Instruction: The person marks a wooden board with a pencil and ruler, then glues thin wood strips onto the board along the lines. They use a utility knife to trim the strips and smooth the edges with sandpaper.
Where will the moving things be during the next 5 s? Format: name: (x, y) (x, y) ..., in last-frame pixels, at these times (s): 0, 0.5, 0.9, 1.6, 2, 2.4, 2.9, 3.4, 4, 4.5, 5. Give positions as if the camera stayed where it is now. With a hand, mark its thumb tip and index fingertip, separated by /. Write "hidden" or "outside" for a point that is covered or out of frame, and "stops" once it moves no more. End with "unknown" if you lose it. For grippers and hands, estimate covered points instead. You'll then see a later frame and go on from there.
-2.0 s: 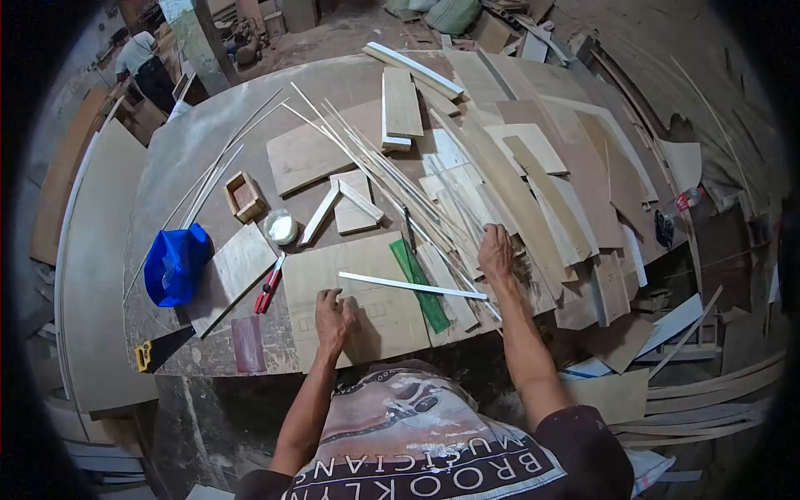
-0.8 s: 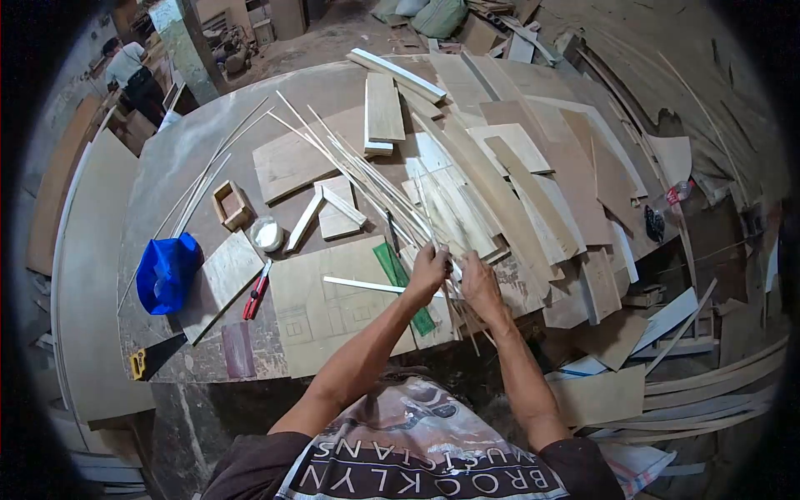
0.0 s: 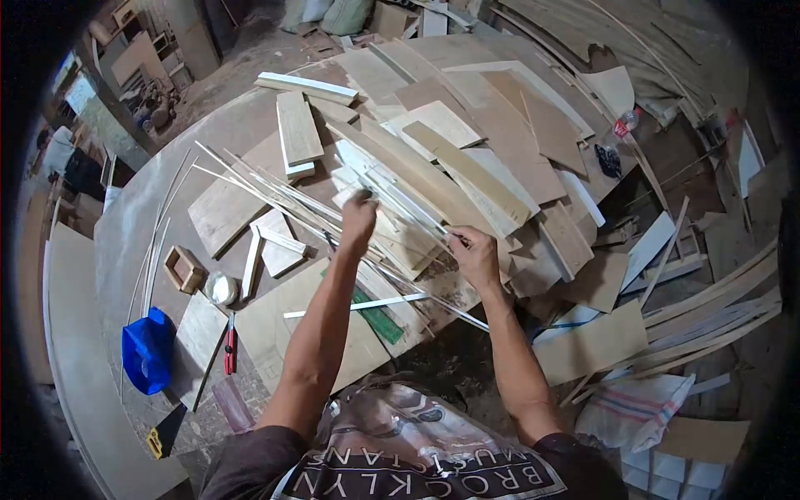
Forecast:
thin wooden strip: (410, 210) (330, 300) (311, 349) (203, 372) (191, 469) (210, 444) (222, 427) stops
red utility knife: (231, 344) (231, 344) (231, 344) (231, 344) (233, 360) (263, 385) (291, 419) (282, 417) (274, 419) stops
left hand: (375, 198)/(369, 192) (291, 291)/(298, 291) (254, 347)/(265, 344) (137, 372)/(139, 367) (195, 433)/(195, 426) (232, 422)/(234, 415) (258, 416)/(256, 410) stops
right hand: (450, 237)/(449, 228) (365, 308)/(364, 302) (332, 351)/(330, 344) (258, 360)/(258, 346) (220, 349)/(224, 339) (243, 381)/(251, 364) (284, 429)/(287, 427) (274, 423)/(283, 423) (265, 426)/(275, 427) stops

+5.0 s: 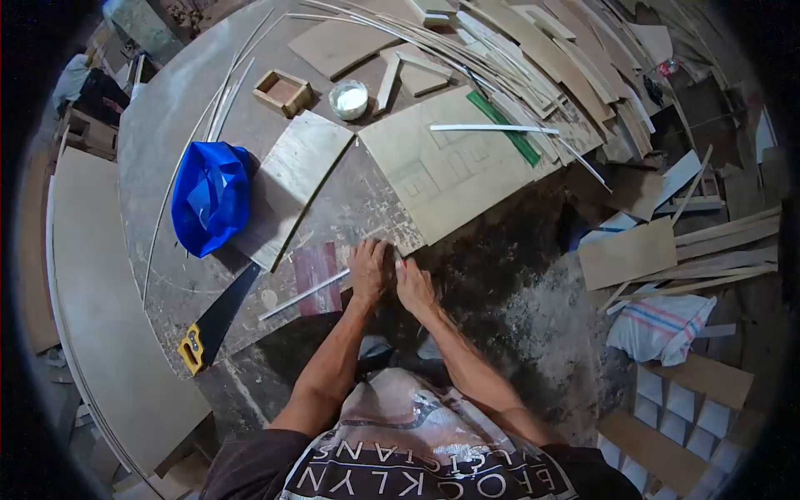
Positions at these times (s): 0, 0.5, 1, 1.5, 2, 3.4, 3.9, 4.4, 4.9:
red utility knife: (400, 259) (398, 269) (401, 279) (401, 271) (412, 268) (399, 268) (419, 268) (406, 270) (414, 243)
left hand: (389, 256)/(387, 242) (383, 273)/(384, 254) (384, 268)/(384, 257) (381, 272)/(381, 256) (384, 269)/(385, 255) stops
right hand: (398, 262)/(405, 270) (397, 271)/(401, 279) (406, 279)/(409, 283) (398, 271)/(407, 273) (411, 264)/(416, 270) (397, 267)/(402, 273) (411, 262)/(414, 272) (394, 266)/(404, 276) (402, 244)/(411, 251)

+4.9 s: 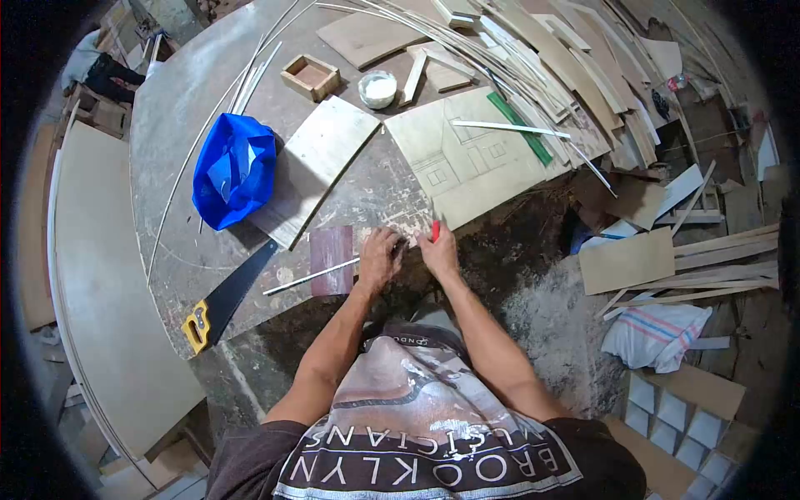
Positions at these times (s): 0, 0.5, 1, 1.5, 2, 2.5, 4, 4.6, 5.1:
thin wooden strip: (332, 269) (333, 269) (333, 269) (333, 268) (333, 268) (331, 269) (486, 170) (483, 157) (489, 182)
red utility knife: (435, 229) (414, 253) (413, 252) (414, 250) (413, 254) (423, 275) (397, 210) stops
left hand: (401, 248)/(401, 239) (400, 250)/(402, 240) (401, 251)/(403, 240) (401, 251)/(404, 239) (402, 249)/(403, 238) (400, 250)/(403, 237) (446, 148)/(445, 151) (473, 154)/(460, 135) (472, 152)/(453, 126)
right hand: (422, 229)/(430, 237) (414, 251)/(415, 271) (414, 250)/(415, 266) (413, 251)/(414, 266) (414, 254)/(413, 263) (422, 272)/(426, 290) (522, 186)/(514, 177) (494, 176)/(495, 176) (496, 130)/(487, 118)

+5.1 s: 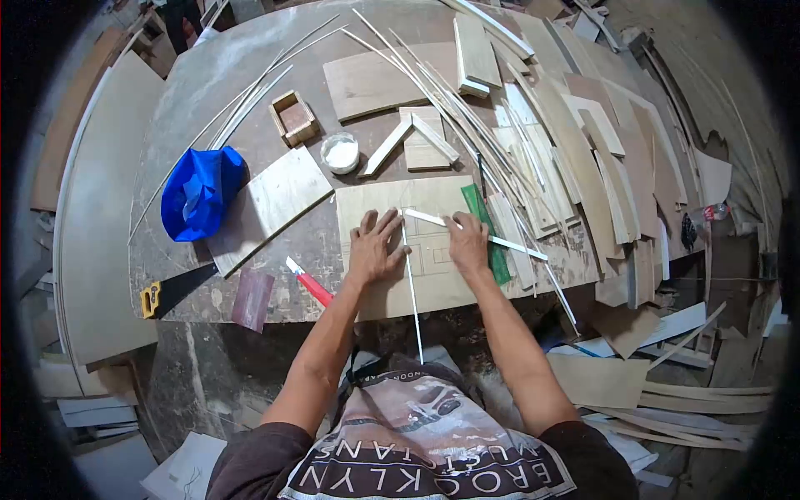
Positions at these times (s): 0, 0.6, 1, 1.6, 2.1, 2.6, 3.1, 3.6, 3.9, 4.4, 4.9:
thin wooden strip: (412, 290) (408, 278) (412, 281) (320, 238) (279, 309) (250, 371) (288, 311) (337, 307) (330, 313) (331, 315) (361, 299)
purple sandpaper: (252, 300) (252, 300) (252, 300) (252, 300) (252, 300) (260, 324) (317, 276) (408, 271) (395, 272) (406, 264) (425, 250)
left hand: (407, 252)/(399, 217) (407, 249)/(397, 213) (404, 242)/(393, 222) (320, 231)/(325, 242) (239, 314)/(227, 318) (234, 327)/(241, 322) (299, 301)/(303, 296) (366, 284)/(365, 285) (368, 284)/(366, 285) (365, 286)/(366, 288) (375, 286)/(375, 294)
right hand: (452, 232)/(447, 216) (401, 269)/(406, 256) (406, 267)/(410, 255) (411, 278)/(412, 267) (294, 294)/(295, 285) (252, 306)/(263, 293) (332, 297)/(300, 277) (404, 296)/(386, 275) (401, 295)/(390, 268) (403, 286)/(388, 267) (421, 272)/(411, 245)

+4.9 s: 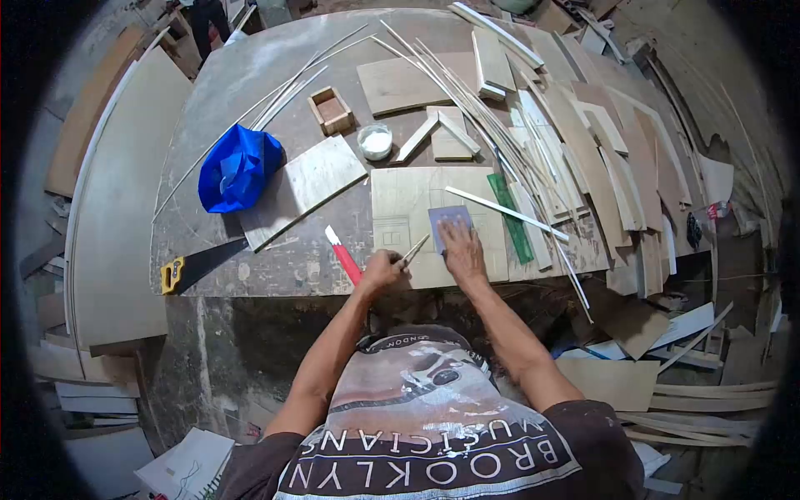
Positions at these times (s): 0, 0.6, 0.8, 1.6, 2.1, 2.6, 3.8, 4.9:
thin wooden strip: (390, 272) (396, 268) (396, 270) (404, 272) (408, 272) (426, 261) (440, 261) (445, 256)
purple sandpaper: (451, 229) (444, 226) (448, 223) (461, 234) (476, 248) (445, 264) (505, 263) (492, 260)
left hand: (405, 259)/(403, 268) (404, 260)/(406, 267) (403, 261)/(405, 270) (423, 266)/(422, 268) (447, 262)/(454, 258) (410, 268)/(417, 259) stops
right hand: (447, 249)/(439, 222) (444, 247)/(434, 221) (446, 249)/(435, 224) (469, 250)/(458, 232) (485, 262)/(479, 245) (447, 283)/(435, 259) (500, 279)/(498, 254) (486, 276)/(480, 251)

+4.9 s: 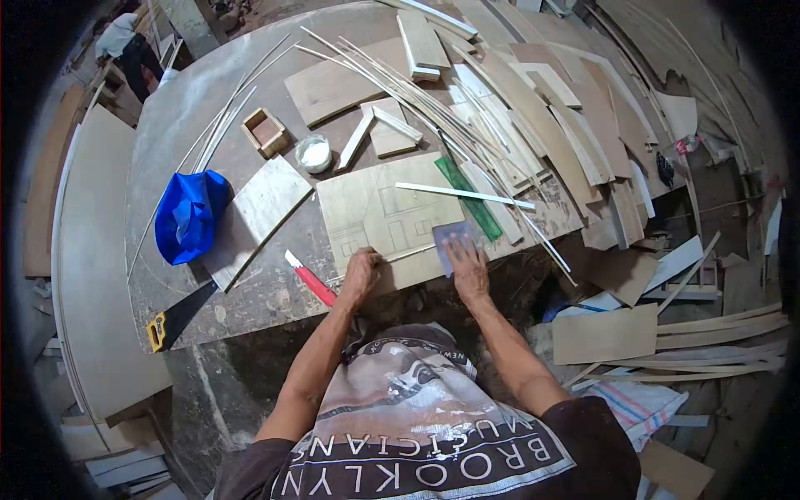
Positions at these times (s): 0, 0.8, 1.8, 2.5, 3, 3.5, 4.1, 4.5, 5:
thin wooden strip: (408, 254) (411, 252) (352, 201) (411, 250) (421, 256) (416, 256) (418, 254) stops
purple sandpaper: (456, 247) (475, 238) (402, 281) (481, 264) (486, 244) (462, 247) (451, 254) (419, 258) (462, 249)
left hand: (376, 269)/(383, 261) (378, 269)/(383, 260) (364, 234)/(365, 238) (373, 255)/(376, 235) (381, 273)/(385, 262) (378, 279)/(386, 264) (380, 278)/(388, 265) (388, 272)/(395, 260) (383, 271)/(390, 264)
right hand: (454, 265)/(442, 242) (473, 252)/(466, 230) (400, 286)/(389, 275) (489, 269)/(474, 257) (491, 257)/(485, 237) (456, 268)/(449, 243) (455, 266)/(448, 245) (426, 275)/(412, 252) (464, 266)/(458, 244)

